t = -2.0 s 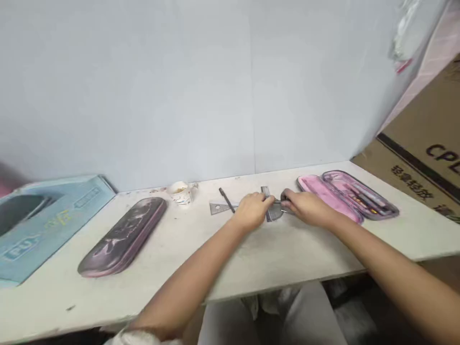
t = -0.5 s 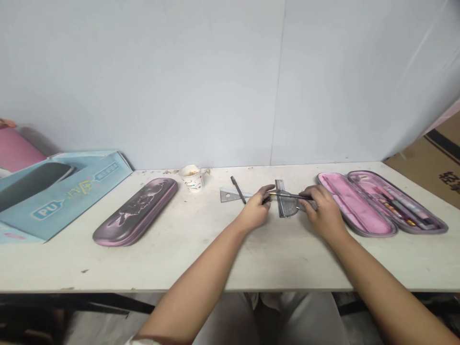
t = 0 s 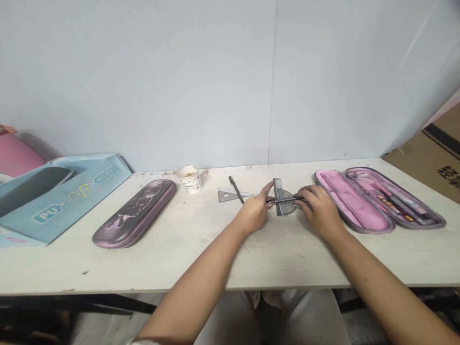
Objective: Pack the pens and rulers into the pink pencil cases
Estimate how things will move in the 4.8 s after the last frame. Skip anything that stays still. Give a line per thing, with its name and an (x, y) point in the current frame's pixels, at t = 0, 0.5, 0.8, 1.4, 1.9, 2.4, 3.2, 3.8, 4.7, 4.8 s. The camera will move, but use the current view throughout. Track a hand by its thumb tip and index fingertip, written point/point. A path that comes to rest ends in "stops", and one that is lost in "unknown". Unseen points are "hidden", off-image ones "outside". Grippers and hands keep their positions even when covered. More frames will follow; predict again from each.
black pen with gold tip: (284, 199) (286, 199) (331, 193) (385, 187) hidden hidden hidden hidden hidden hidden
black pen: (236, 190) (236, 190) (236, 190) (236, 190) (233, 191) (238, 182) (391, 193) hidden hidden hidden
left hand: (270, 205)/(273, 182) (270, 205)/(277, 179) (316, 199)/(326, 177) (363, 211)/(361, 201) (236, 200)/(239, 190) (240, 208)/(246, 189) (392, 224)/(403, 207) (258, 196)/(258, 185) (226, 199)/(228, 197) (230, 196)/(229, 197)
right hand: (298, 201)/(293, 199) (300, 200)/(294, 199) (342, 197)/(339, 193) (391, 193)/(383, 191) (258, 196)/(259, 195) (247, 198)/(251, 195) (404, 207)/(409, 210) (302, 197)/(302, 194) (250, 199)/(249, 198) (256, 198)/(256, 196)

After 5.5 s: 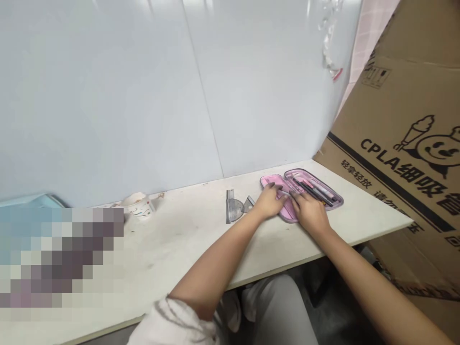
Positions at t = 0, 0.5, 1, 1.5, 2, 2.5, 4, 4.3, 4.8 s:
long grey triangle ruler: (285, 194) (282, 201) (267, 205) (267, 205) (267, 205) (267, 205) hidden hidden hidden
grey protractor: (236, 209) (236, 209) (236, 209) (236, 209) (221, 216) (246, 195) (280, 203) stops
short straight ruler: (230, 206) (230, 206) (228, 202) (220, 210) (220, 210) (220, 210) (214, 213) (207, 213) (218, 205)
left hand: (286, 195)/(282, 186) (287, 203)/(287, 197) (231, 211)/(234, 201) (215, 226)/(222, 214) (212, 228)/(216, 217) (241, 213)/(242, 196) (225, 229)/(221, 212) (228, 232)/(221, 214) (235, 227)/(232, 203)
right hand: (293, 199)/(291, 192) (289, 204)/(293, 210) (277, 200)/(279, 202) (234, 214)/(237, 215) (224, 209)/(228, 202) (251, 194)/(252, 187) (229, 187)/(226, 192) (224, 192)/(223, 199) (232, 206)/(229, 194)

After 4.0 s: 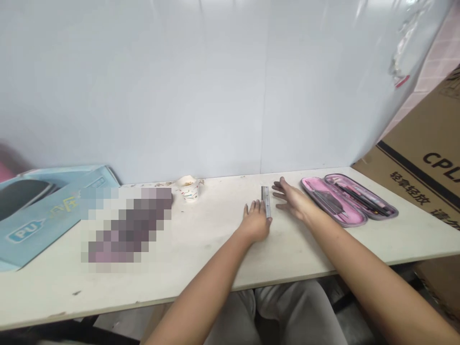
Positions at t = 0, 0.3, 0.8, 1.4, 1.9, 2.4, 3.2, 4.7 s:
pink hard-shell pencil case: (349, 198) (349, 198) (349, 198) (349, 198) (349, 198) (349, 198) (349, 198) (298, 196)
short straight ruler: (266, 201) (260, 199) (279, 192) (337, 187) (336, 197) (336, 197) (336, 197) hidden
small grey set square: (300, 201) (300, 201) (300, 201) (300, 201) (305, 205) (293, 207) (293, 209) hidden
left hand: (272, 218)/(264, 201) (275, 221)/(264, 204) (286, 217)/(281, 194) (342, 216)/(337, 199) (304, 213)/(302, 201) (298, 226)/(290, 209) (289, 222)/(281, 193) (318, 218)/(312, 198)
right hand: (282, 178)/(272, 183) (272, 183)/(266, 190) (280, 197)/(275, 186) (339, 201)/(330, 195) (333, 197)/(323, 193) unknown

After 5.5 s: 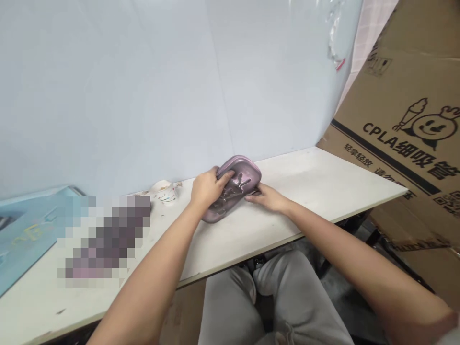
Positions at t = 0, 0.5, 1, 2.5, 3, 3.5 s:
pink hard-shell pencil case: (231, 188) (238, 200) (264, 202) (244, 180) (311, 168) (312, 163)
left hand: (232, 173)/(221, 179) (250, 186)/(234, 187) (294, 201)/(271, 190) unknown
right hand: (247, 198)/(247, 190) (271, 210)/(276, 214) (305, 184)/(313, 183) (281, 198)/(280, 184) (333, 158)/(327, 146) (340, 161)/(347, 155)

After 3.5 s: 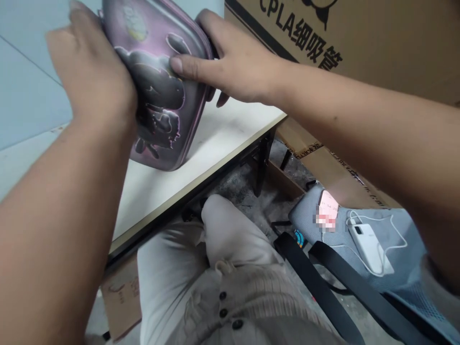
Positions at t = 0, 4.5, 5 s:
pink hard-shell pencil case: (160, 84) (95, 109) (143, 139)
left hand: (74, 12)/(125, 61) (76, 82)/(117, 103) (105, 130)/(85, 124)

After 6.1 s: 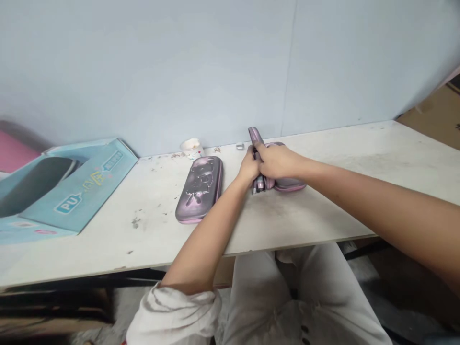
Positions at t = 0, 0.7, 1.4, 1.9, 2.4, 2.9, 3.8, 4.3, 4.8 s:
pink hard-shell pencil case: (277, 165) (321, 127) (342, 129) (369, 125) (405, 119) (396, 195) (312, 158) stops
pink and white marker: hidden hidden (250, 168) (250, 168) (250, 168) (250, 168) (250, 168) (258, 171) (257, 143)
red and white pen: hidden (260, 188) (273, 171) stops
short black and red pens: (259, 185) (284, 178) stops
left hand: (265, 154)/(262, 146) (265, 162)/(269, 156) (320, 118)/(332, 123) unknown
right hand: (263, 165)/(255, 146) (343, 121)/(340, 100) (399, 126)/(358, 135) (344, 166)/(333, 176) outside outside/(453, 143) (279, 160)/(282, 149) (262, 185)/(263, 174) (294, 193)/(288, 197)

